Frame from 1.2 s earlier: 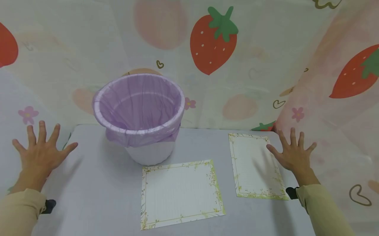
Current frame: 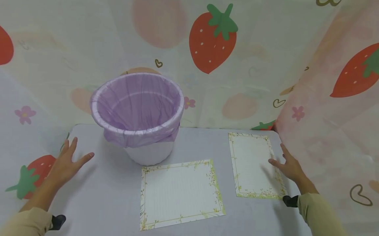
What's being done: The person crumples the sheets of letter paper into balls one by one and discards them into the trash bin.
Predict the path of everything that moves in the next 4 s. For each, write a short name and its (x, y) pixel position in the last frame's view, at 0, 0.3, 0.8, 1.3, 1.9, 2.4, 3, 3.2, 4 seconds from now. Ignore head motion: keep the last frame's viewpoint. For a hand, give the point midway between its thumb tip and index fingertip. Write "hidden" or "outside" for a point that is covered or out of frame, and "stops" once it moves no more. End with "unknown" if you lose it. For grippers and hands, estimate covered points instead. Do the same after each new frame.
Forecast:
white letter paper with floral border: (256, 165) (256, 165) (256, 165) (256, 165) (255, 165) (253, 165) (248, 164) (247, 162) (239, 158)
left hand: (89, 144) (96, 149) (117, 160) (148, 165) (157, 165) (167, 161) (178, 159) (179, 159) (186, 156)
right hand: (267, 149) (268, 154) (269, 157) (267, 158) (266, 160) (267, 161) (264, 159) (263, 157) (255, 153)

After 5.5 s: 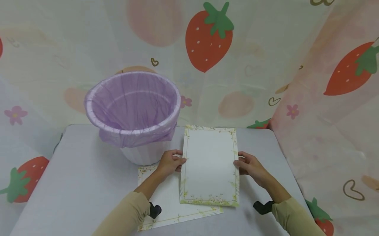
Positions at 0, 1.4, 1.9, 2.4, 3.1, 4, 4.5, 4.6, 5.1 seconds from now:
white letter paper with floral border: (210, 165) (214, 163) (214, 174) (210, 175) (207, 177) (206, 175) (203, 173) (202, 173) (201, 167)
right hand: (228, 156) (229, 158) (230, 158) (228, 161) (225, 162) (217, 159) (213, 158) (212, 160) (210, 155)

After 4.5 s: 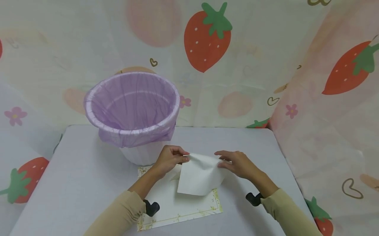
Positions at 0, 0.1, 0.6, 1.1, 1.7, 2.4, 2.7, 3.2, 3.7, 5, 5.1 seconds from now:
white letter paper with floral border: (203, 173) (202, 173) (201, 166) (200, 161) (199, 156) (201, 150) (200, 149) (197, 148) (199, 155) (197, 159) (197, 159)
left hand: (187, 155) (188, 155) (189, 153) (188, 152) (194, 156) (202, 164) (202, 157) (199, 153) (192, 153) (190, 153) (189, 153)
right hand: (212, 158) (211, 159) (209, 155) (211, 149) (208, 148) (212, 145) (210, 145) (207, 147) (202, 149) (198, 155) (198, 155)

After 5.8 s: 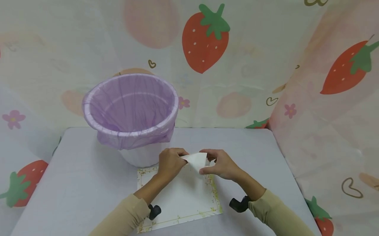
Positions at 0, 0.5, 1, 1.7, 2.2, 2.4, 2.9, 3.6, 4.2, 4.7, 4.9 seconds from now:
white letter paper with floral border: (197, 161) (196, 161) (198, 160) (199, 154) (196, 151) (198, 151) (198, 147) (196, 147) (201, 147) stops
left hand: (187, 155) (184, 154) (196, 159) (194, 152) (191, 151) (189, 151) (188, 149) (188, 149) (195, 152) (196, 148) (195, 149)
right hand: (196, 158) (198, 158) (202, 155) (202, 154) (200, 154) (201, 151) (202, 147) (196, 147) (202, 145) stops

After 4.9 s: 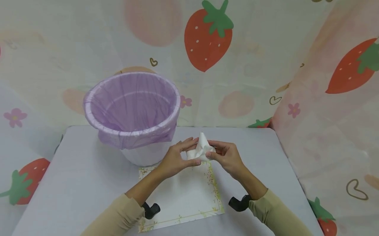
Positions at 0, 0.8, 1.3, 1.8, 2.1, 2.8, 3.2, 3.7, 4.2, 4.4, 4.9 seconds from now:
white letter paper with floral border: (201, 149) (202, 155) (202, 156) (200, 156) (201, 156) (199, 163) (200, 161) (203, 163) (201, 162) (200, 163) (198, 161)
left hand: (197, 148) (198, 153) (198, 155) (197, 153) (197, 153) (196, 162) (197, 162) (200, 162) (196, 161) stops
right hand: (202, 146) (201, 151) (202, 152) (200, 153) (199, 152) (196, 160) (198, 158) (200, 158) (194, 161) (193, 162) (191, 159)

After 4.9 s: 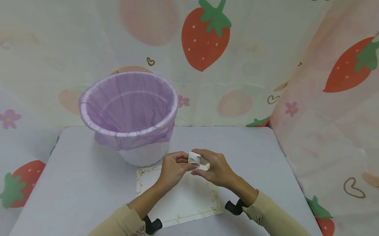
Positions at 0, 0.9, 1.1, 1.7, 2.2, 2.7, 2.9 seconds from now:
white letter paper with floral border: (197, 161) (203, 150) (205, 145) (205, 123) (195, 103) (170, 89) (156, 90)
left hand: (194, 160) (190, 150) (186, 148) (171, 136) (146, 136) (144, 137) (142, 137)
right hand: (190, 159) (197, 149) (199, 144) (199, 125) (189, 106) (166, 94) (154, 95)

